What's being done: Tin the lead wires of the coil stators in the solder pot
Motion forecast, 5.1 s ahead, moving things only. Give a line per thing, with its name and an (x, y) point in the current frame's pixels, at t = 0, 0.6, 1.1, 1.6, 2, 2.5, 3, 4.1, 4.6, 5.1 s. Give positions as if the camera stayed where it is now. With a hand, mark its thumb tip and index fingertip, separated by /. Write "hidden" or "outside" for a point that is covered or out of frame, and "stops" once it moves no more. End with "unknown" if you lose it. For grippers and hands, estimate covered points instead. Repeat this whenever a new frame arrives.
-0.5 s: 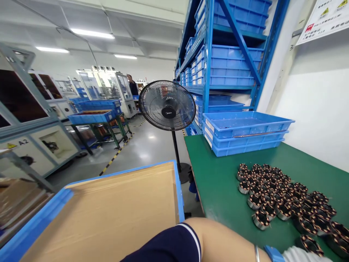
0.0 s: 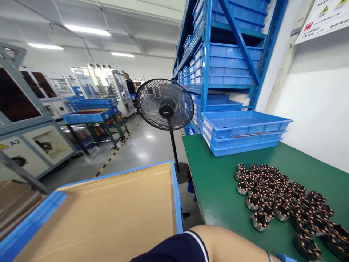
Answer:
copper-wound ring stator: (306, 246) outside outside outside outside outside outside outside outside outside

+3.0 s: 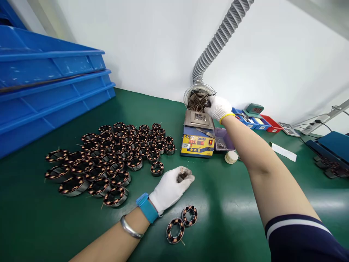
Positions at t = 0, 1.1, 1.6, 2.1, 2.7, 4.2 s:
copper-wound ring stator: (208, 103) (184, 142) (186, 159) (208, 111) (209, 111) (199, 200)
copper-wound ring stator: (157, 168) (157, 168) (157, 168) (157, 168) (157, 168) (179, 171)
left hand: (192, 176)/(192, 176) (185, 166)/(180, 153) (186, 169)/(183, 154) (190, 170)/(186, 157) (190, 171)/(187, 158) (180, 173)/(177, 166)
right hand: (206, 108)/(208, 104) (182, 143)/(186, 130) (185, 154)/(186, 154) (207, 113)/(209, 108) (207, 113)/(209, 108) (184, 171)/(181, 166)

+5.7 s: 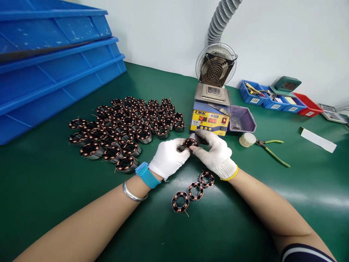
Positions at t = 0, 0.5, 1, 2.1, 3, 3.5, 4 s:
copper-wound ring stator: (190, 145) (197, 140) (196, 142) (218, 77) (180, 121) (185, 131) (227, 79)
left hand: (189, 150)/(191, 143) (177, 133)/(178, 142) (186, 139)/(183, 144) (197, 150)/(198, 149) (189, 137)/(187, 126) (184, 138)/(185, 129) (184, 138)/(178, 128)
right hand: (193, 147)/(195, 132) (196, 143)/(199, 131) (195, 144)/(198, 132) (220, 87)/(219, 77) (183, 120)/(188, 104) (184, 129)/(194, 134) (226, 86)/(229, 79)

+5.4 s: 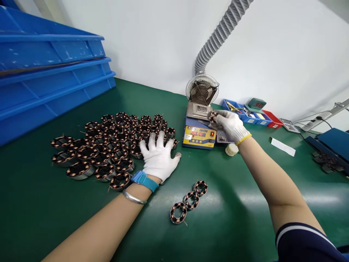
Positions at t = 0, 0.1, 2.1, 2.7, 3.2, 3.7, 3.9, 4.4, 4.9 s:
copper-wound ring stator: (212, 130) (212, 131) (212, 183) stops
copper-wound ring stator: (173, 143) (173, 143) (170, 153) (188, 143) (191, 145) (219, 94) (209, 93) (204, 98) (201, 100)
left hand: (179, 152)/(173, 142) (178, 152)/(174, 145) (183, 156)/(184, 156) (162, 138)/(166, 146) (164, 146)/(166, 155) (189, 154)/(185, 159) (188, 155)/(186, 157) (188, 156)/(186, 157) (187, 152)/(184, 144)

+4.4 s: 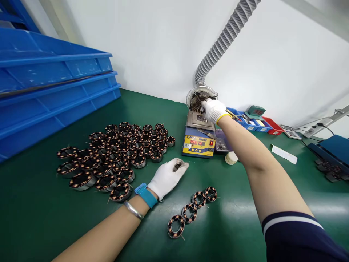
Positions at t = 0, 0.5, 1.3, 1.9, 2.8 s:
copper-wound ring stator: (203, 108) (200, 112) (173, 158) (213, 111) (212, 111)
left hand: (186, 166)/(185, 167) (186, 162)/(183, 153) (175, 165)/(170, 148) (186, 168)/(181, 153) (185, 169)/(182, 154)
right hand: (205, 113)/(204, 107) (200, 114)/(201, 110) (169, 158)/(176, 162) (211, 114)/(212, 108) (210, 114)/(212, 108)

